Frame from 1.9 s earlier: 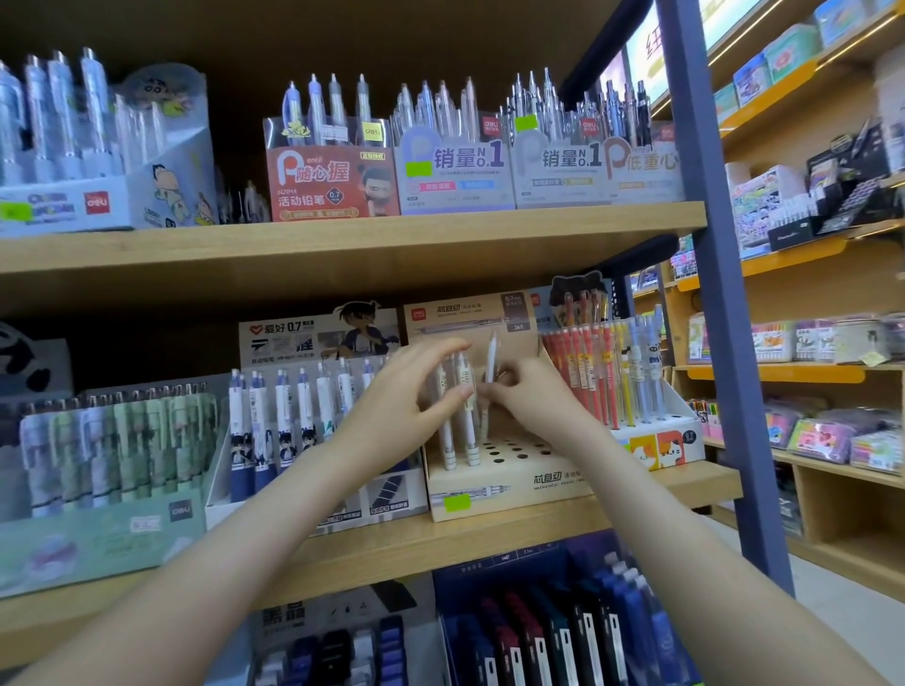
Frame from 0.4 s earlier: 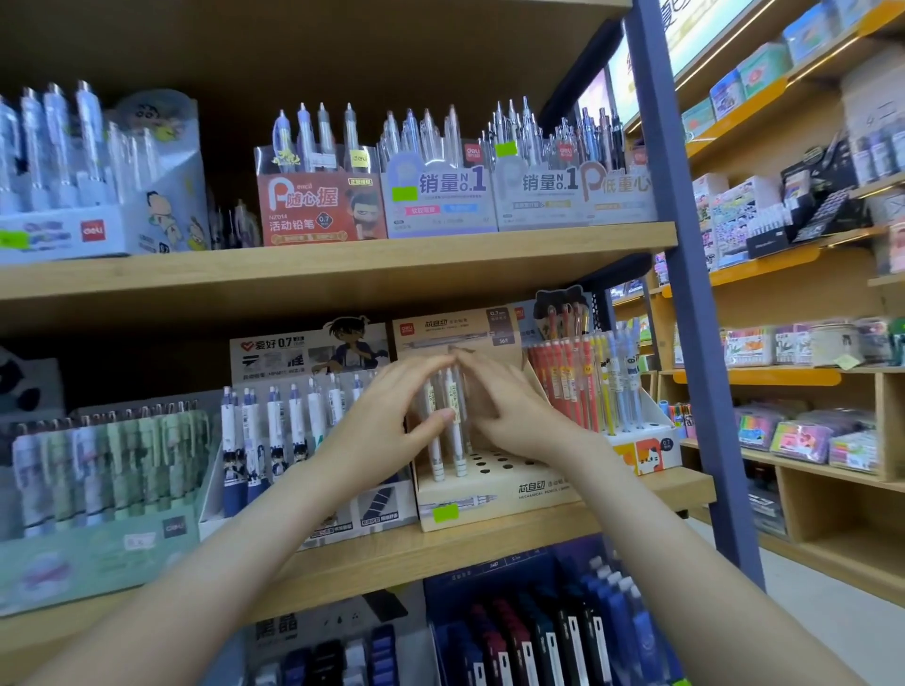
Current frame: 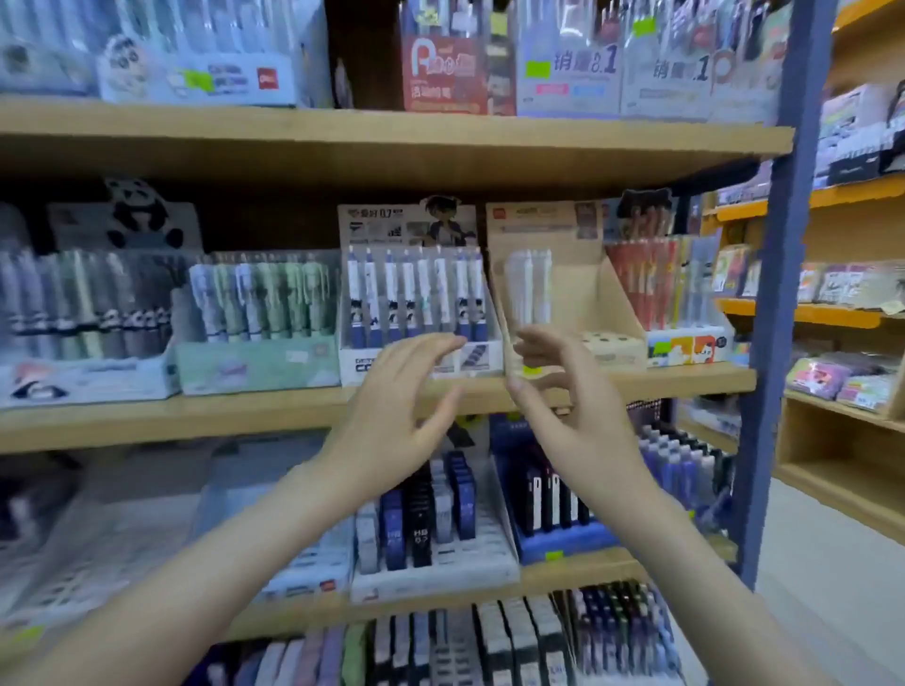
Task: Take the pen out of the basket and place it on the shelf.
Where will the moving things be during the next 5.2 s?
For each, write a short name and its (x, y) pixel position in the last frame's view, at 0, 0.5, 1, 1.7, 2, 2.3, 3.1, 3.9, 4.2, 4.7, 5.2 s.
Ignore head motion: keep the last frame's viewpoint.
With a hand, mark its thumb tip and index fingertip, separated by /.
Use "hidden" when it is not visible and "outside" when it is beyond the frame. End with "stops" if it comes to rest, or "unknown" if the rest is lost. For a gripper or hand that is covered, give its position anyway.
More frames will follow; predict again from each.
bunch of white pens: hidden outside outside outside outside outside outside outside (228, 612) (417, 425) (451, 297)
white pen: hidden hidden hidden hidden hidden hidden hidden hidden (334, 584) (495, 428) (617, 269)
left hand: (464, 384)/(470, 335) outside outside outside outside outside outside outside (254, 639)/(263, 579) (448, 448)/(448, 378) (477, 311)/(478, 317)
right hand: (506, 377)/(510, 324) outside outside outside outside outside outside outside (288, 613)/(271, 615) (470, 433)/(465, 420) (608, 267)/(598, 260)

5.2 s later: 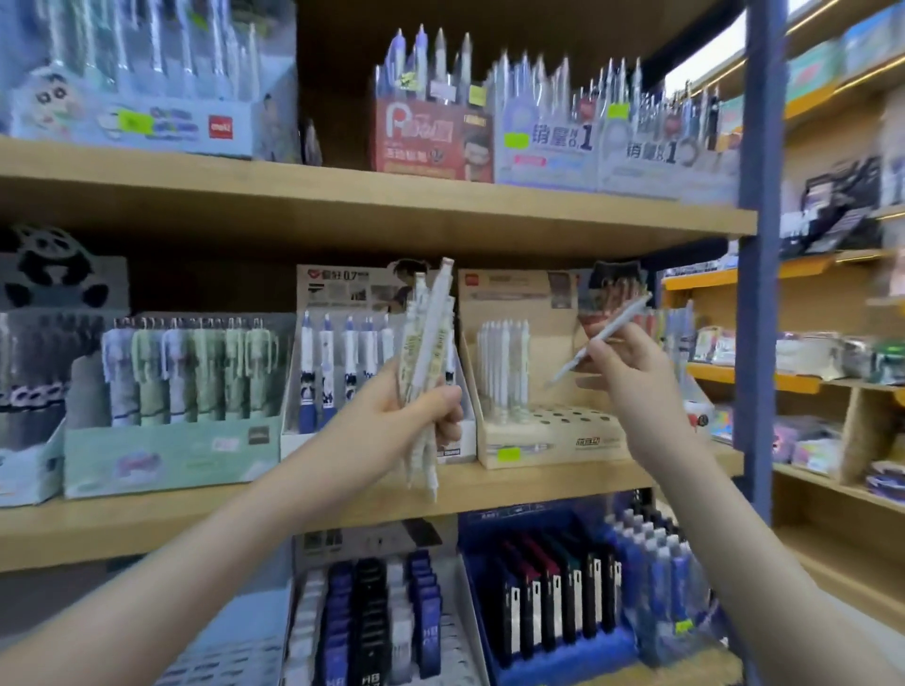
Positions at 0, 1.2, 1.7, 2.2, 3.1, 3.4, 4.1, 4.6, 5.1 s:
bunch of white pens: (426, 371) (453, 393) (391, 509) (316, 525) (407, 411) (431, 412) (439, 425) (460, 424) (432, 441)
white pen: (600, 338) (523, 367) (524, 368) (524, 368) (524, 368) (524, 368) (524, 368) hidden hidden
white pen: hidden hidden hidden (390, 482) (562, 332) (555, 335) (531, 369) hidden hidden
white pen: hidden hidden hidden hidden hidden hidden hidden (502, 407) (561, 373)
left hand: (456, 387)/(457, 393) (483, 401)/(486, 420) (443, 523)/(440, 452) (353, 499)/(387, 480) (432, 382)/(437, 396) (453, 389)/(460, 398) (470, 412)/(475, 399) (489, 404)/(504, 397) (457, 408)/(462, 425)
right hand: (594, 337)/(583, 329) (519, 375)/(517, 364) (404, 485)/(404, 486) (382, 480)/(357, 473) (557, 339)/(549, 331) (555, 334)/(546, 324) (531, 377)/(532, 372) (501, 392)/(487, 391) (568, 350)/(566, 335)

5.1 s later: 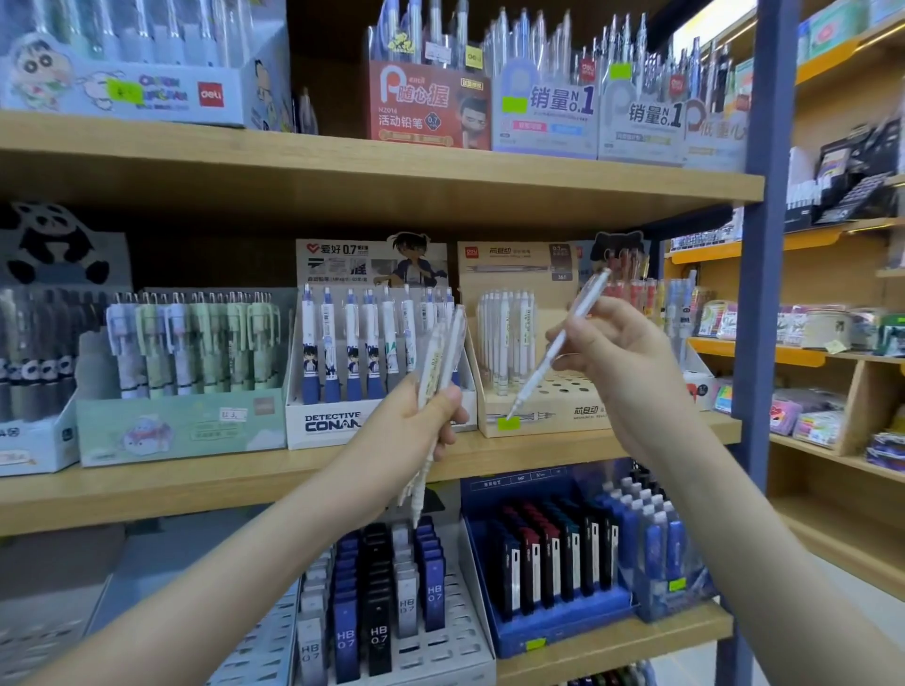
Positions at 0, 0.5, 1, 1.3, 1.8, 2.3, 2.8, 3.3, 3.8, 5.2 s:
bunch of white pens: (431, 410) (430, 406) (436, 401) (439, 400) (440, 399) (473, 428) (446, 403) (460, 390) (479, 385) (451, 325)
white pen: (559, 344) (564, 323) (540, 335) (539, 338) (538, 340) (538, 338) (538, 338) (538, 338) hidden hidden
white pen: hidden hidden hidden hidden hidden (502, 388) (576, 322) (557, 326) (538, 341) (537, 342)
left hand: (456, 379)/(461, 395) (456, 382)/(462, 406) (458, 377)/(466, 397) (462, 376)/(469, 400) (464, 376)/(473, 391) (509, 408)/(518, 409) (475, 375)/(491, 384) (490, 368)/(506, 381) (507, 358)/(525, 368) (486, 309)/(507, 309)
right hand: (566, 320)/(564, 306) (564, 304)/(568, 291) (535, 324)/(537, 319) (532, 336)/(538, 331) (532, 357)/(542, 347) (498, 384)/(490, 386) (578, 312)/(570, 312) (550, 320)/(552, 316) (544, 355)/(550, 334) (560, 319)/(553, 321)

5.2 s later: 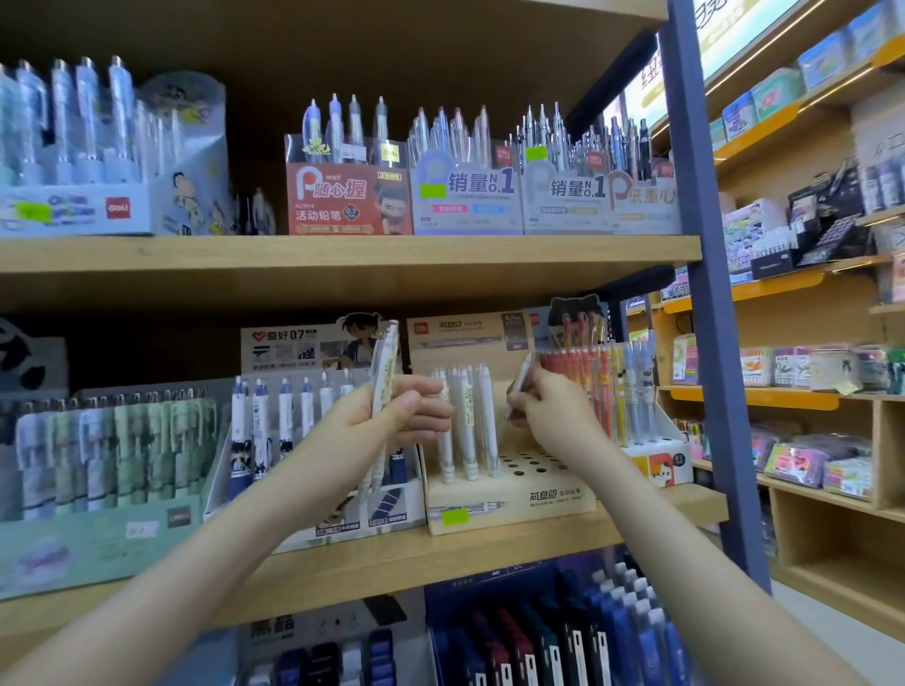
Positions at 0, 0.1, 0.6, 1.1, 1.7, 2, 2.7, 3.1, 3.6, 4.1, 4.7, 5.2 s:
bunch of white pens: (379, 413) (375, 414) (379, 415) (380, 416) (381, 418) (379, 421) (410, 428) (421, 435) hidden hidden hidden hidden
white pen: (519, 382) (516, 379) (503, 388) (498, 395) (494, 397) (492, 397) hidden hidden hidden hidden hidden hidden
white pen: hidden hidden hidden hidden hidden hidden hidden hidden (538, 359) (517, 369) (502, 400) (495, 408)
white pen: hidden hidden hidden hidden hidden hidden hidden hidden (457, 423) (377, 409) (383, 422) (388, 416)
left hand: (415, 393)/(441, 390) (411, 395)/(438, 391) (414, 400)/(437, 396) (418, 404)/(442, 399) (416, 406)/(442, 405) (415, 404)/(440, 405) (443, 408)/(467, 411) (457, 411)/(485, 418) (508, 412)/(533, 419) (410, 391)/(440, 397) (419, 401)/(447, 409) (428, 394)/(456, 403)
right hand: (516, 391)/(507, 394) (514, 387)/(503, 387) (498, 392)/(495, 389) (518, 391)/(496, 347) (495, 402)/(486, 355) (488, 384)/(476, 362) (499, 409)/(499, 405) (507, 429)/(500, 423) (535, 362)/(517, 358) (515, 368)/(510, 364) (500, 401)/(501, 400) (513, 385)/(509, 375)

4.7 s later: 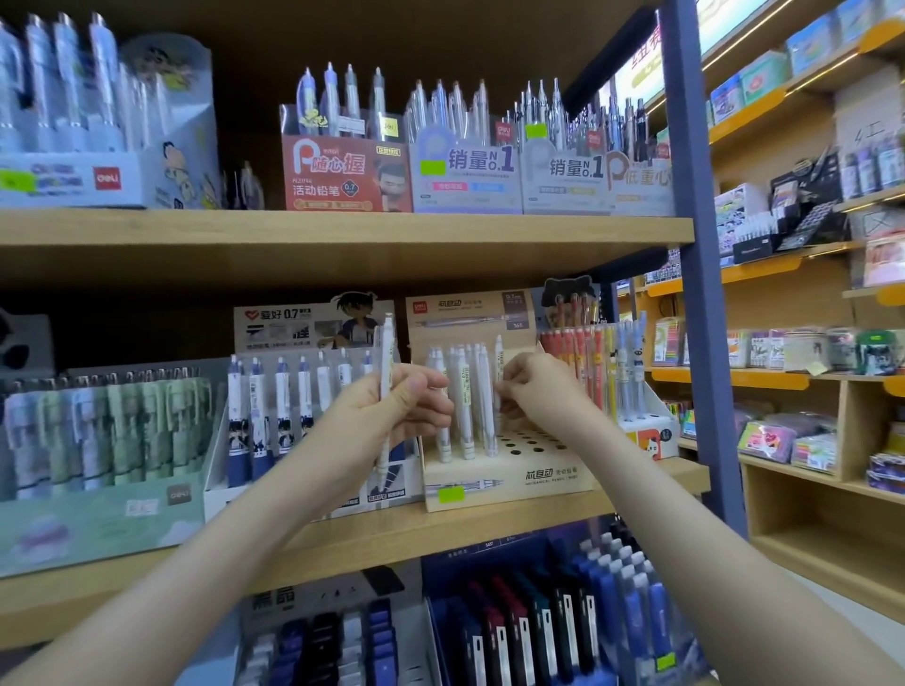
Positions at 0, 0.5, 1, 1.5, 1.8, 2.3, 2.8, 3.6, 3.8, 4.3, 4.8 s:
white pen: (385, 399) (390, 393) (481, 403) (523, 372) (508, 377) (495, 389) (495, 389) hidden hidden hidden hidden
left hand: (421, 378)/(448, 387) (430, 371)/(456, 380) (533, 409)/(539, 412) (488, 438)/(487, 372) (489, 434)/(485, 367) (487, 437)/(485, 356) (466, 453)/(459, 380) unknown
right hand: (496, 380)/(497, 379) (509, 363)/(505, 354) (500, 368)/(483, 372) (526, 354)/(517, 359) (507, 363)/(516, 315) (497, 391)/(484, 333) (511, 415)/(511, 355) outside outside unknown

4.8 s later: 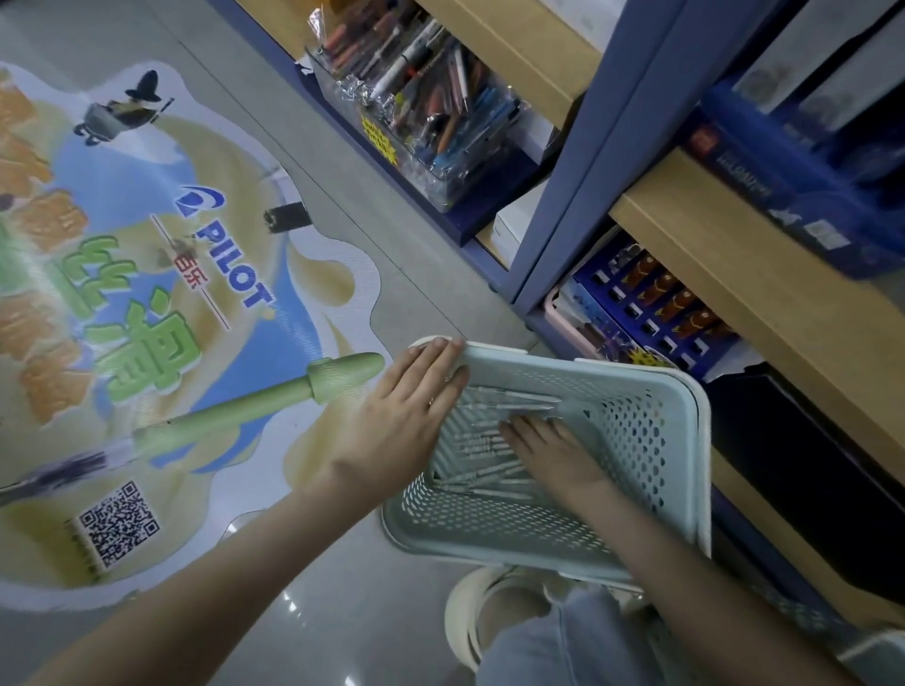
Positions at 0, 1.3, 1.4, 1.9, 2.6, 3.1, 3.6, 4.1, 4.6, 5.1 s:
bunch of white pens: (488, 446) (547, 445) (556, 443) (759, 460) hidden hidden hidden hidden hidden hidden
left hand: (427, 409)/(452, 362) (533, 436)/(544, 434) (529, 439)/(548, 433) (538, 513)/(687, 477) unknown
right hand: (535, 466)/(518, 434) (580, 467)/(572, 445) (585, 481)/(578, 444) outside unknown

